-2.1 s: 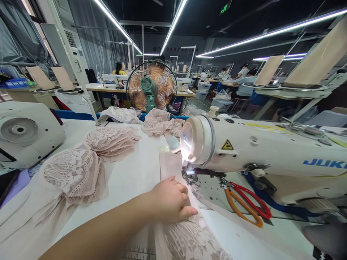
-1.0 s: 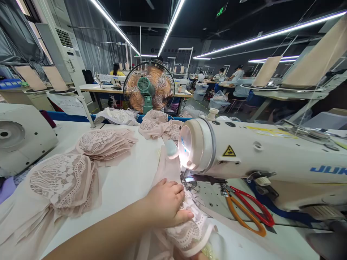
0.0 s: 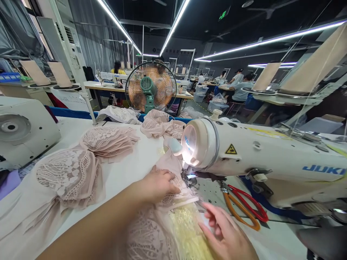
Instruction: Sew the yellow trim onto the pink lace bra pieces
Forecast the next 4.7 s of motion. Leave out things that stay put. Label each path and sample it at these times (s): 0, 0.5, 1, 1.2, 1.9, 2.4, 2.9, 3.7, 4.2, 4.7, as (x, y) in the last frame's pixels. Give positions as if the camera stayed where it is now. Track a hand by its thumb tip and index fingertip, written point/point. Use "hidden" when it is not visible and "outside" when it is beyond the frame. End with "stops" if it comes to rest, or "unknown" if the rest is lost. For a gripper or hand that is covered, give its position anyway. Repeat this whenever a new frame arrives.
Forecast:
pink lace bra piece: (160, 215) (162, 229) (163, 226) (163, 221) (163, 212) (163, 207) (162, 209) (169, 213) (168, 190) (167, 191)
left hand: (165, 195)/(179, 195) (182, 222)/(180, 211) (177, 208)/(179, 207) (175, 201)/(179, 201) (177, 189)/(180, 188) (171, 180)/(174, 176) (177, 196)/(173, 193) (167, 205)/(176, 190) (174, 204)/(178, 190) (176, 198)/(178, 185)
right hand: (202, 219)/(200, 199) (198, 216)/(196, 221) (193, 205)/(193, 210) (195, 201)/(192, 204) (194, 201)/(188, 195) (194, 201)/(190, 201) (198, 235)/(193, 210) (196, 218)/(184, 203) (199, 214)/(185, 200) (197, 208)/(185, 196)

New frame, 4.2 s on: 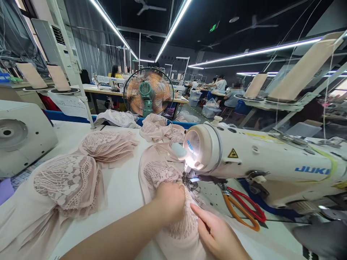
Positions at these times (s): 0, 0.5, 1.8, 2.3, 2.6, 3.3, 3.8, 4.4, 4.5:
pink lace bra piece: (171, 195) (170, 196) (171, 183) (173, 177) (173, 175) (174, 175) (167, 167) (165, 161) (165, 159)
left hand: (178, 210)/(180, 195) (180, 203)/(180, 190) (171, 211)/(168, 172) (167, 193)/(168, 163) (165, 184)/(165, 159) (164, 165)/(165, 159) (189, 230)/(184, 214) (180, 205)/(184, 196) (182, 208)/(184, 195)
right hand: (203, 218)/(188, 205) (201, 212)/(188, 201) (196, 206)/(186, 194) (198, 209)/(187, 191) (196, 207)/(187, 195) (196, 212)/(188, 202) (209, 242)/(195, 226) (201, 219)/(189, 205) (199, 215)/(188, 202)

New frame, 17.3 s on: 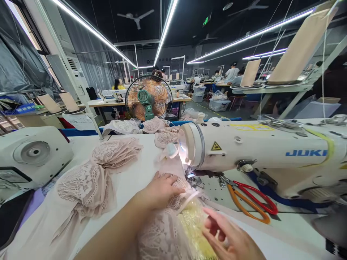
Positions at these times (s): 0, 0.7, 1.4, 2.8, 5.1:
pink lace bra piece: (165, 213) (166, 235) (167, 221) (164, 209) (171, 203)
left hand: (169, 198)/(185, 192) (191, 224)/(192, 211) (181, 206)/(191, 203) (180, 197)/(183, 196) (176, 195)/(181, 179)
right hand: (208, 222)/(203, 202) (203, 217)/(206, 223) (202, 200)/(199, 205) (199, 198)/(198, 206) (197, 201)/(188, 191)

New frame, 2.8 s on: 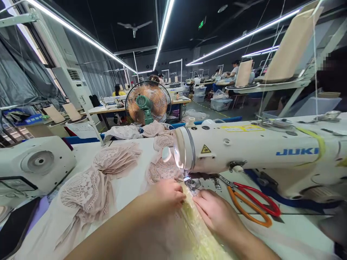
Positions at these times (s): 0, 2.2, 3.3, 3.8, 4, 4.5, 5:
pink lace bra piece: (163, 213) (171, 206) (174, 204) (175, 193) (175, 188) (175, 184) (173, 179)
left hand: (178, 200)/(181, 199) (175, 199)/(181, 182) (172, 187)/(178, 176) (186, 228)/(178, 187) (180, 220)/(174, 183) (172, 200)/(171, 172) (169, 183)/(167, 164)
right hand: (197, 201)/(197, 209) (196, 204)/(188, 194) (199, 205)/(191, 204) (197, 207)/(192, 205) (197, 209)/(192, 203) (197, 208)/(191, 198) (197, 207)/(193, 203)

